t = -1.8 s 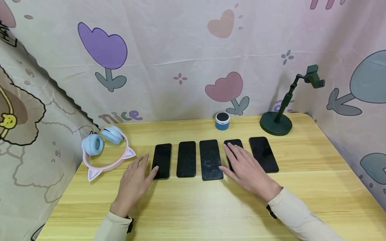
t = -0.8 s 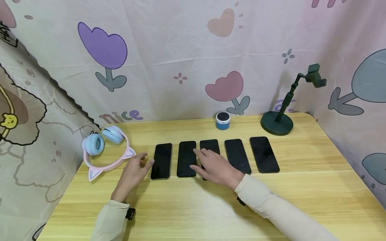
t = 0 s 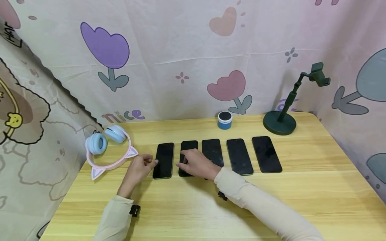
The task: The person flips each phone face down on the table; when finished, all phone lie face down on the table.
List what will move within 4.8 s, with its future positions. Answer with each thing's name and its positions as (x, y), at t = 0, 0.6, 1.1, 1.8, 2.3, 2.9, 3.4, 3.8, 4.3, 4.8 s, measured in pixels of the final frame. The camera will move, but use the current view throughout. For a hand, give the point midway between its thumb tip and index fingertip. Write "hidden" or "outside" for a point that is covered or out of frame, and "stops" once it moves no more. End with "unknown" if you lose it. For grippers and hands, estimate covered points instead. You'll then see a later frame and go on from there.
right hand: (173, 160) (167, 162) (166, 166) (164, 164) (163, 162) (161, 164) (158, 162) (156, 157) (156, 153) (152, 155)

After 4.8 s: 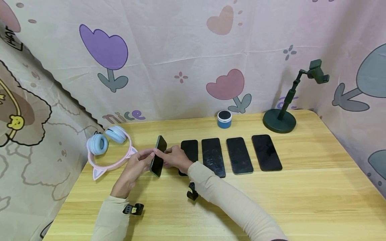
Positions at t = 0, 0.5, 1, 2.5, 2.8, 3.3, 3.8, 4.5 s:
left hand: (149, 152) (150, 152) (154, 154) (151, 160) (150, 160) (154, 156) (164, 155) (173, 158)
right hand: (152, 154) (151, 154) (153, 154) (160, 163) (160, 164) (164, 159) (178, 155) (190, 155)

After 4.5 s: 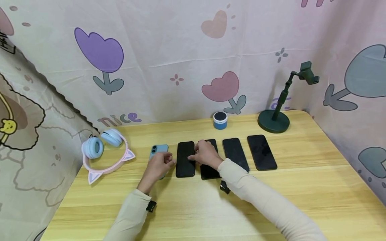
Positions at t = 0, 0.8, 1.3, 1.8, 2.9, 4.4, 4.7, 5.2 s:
black phone with rounded corners: (186, 159) (185, 159) (184, 159) (183, 159) (180, 157) (174, 158) stops
left hand: (170, 159) (175, 162) (173, 161) (173, 160) (169, 155) (162, 154) stops
right hand: (187, 156) (186, 160) (183, 161) (184, 160) (181, 160) (173, 154) (172, 154) (170, 153)

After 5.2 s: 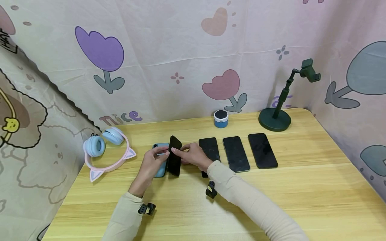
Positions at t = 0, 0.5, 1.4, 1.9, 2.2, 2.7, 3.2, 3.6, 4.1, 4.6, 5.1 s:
left hand: (164, 150) (167, 150) (172, 151) (174, 155) (174, 155) (171, 156) (172, 153) (180, 154) (192, 157) (197, 164) (199, 160)
right hand: (171, 151) (170, 149) (172, 148) (177, 149) (179, 152) (179, 157) (186, 150) (200, 148) (212, 150) (213, 153) (213, 157)

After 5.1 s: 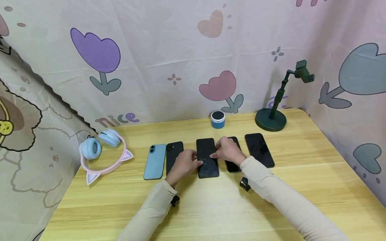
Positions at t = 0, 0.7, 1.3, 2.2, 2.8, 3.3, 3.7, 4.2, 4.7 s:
large black phone with smudged screen: (207, 157) (205, 157) (201, 156) (197, 155) stops
left hand: (197, 160) (194, 157) (189, 154) (188, 151) (192, 151) (194, 151) (195, 151) (196, 152) (196, 155)
right hand: (210, 157) (208, 157) (201, 151) (194, 152) (192, 149) (193, 148) (192, 148) (194, 149) (198, 150)

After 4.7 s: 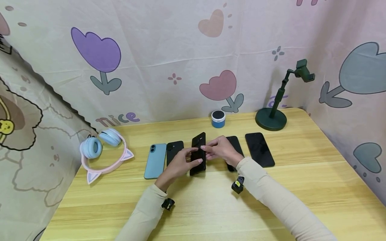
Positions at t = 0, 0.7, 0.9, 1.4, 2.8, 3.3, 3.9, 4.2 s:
left hand: (196, 155) (197, 155) (196, 155) (203, 153) (221, 164) (222, 160) (220, 154) (218, 153)
right hand: (198, 149) (202, 152) (205, 151) (217, 145) (234, 149) (231, 151) (230, 147) (229, 147)

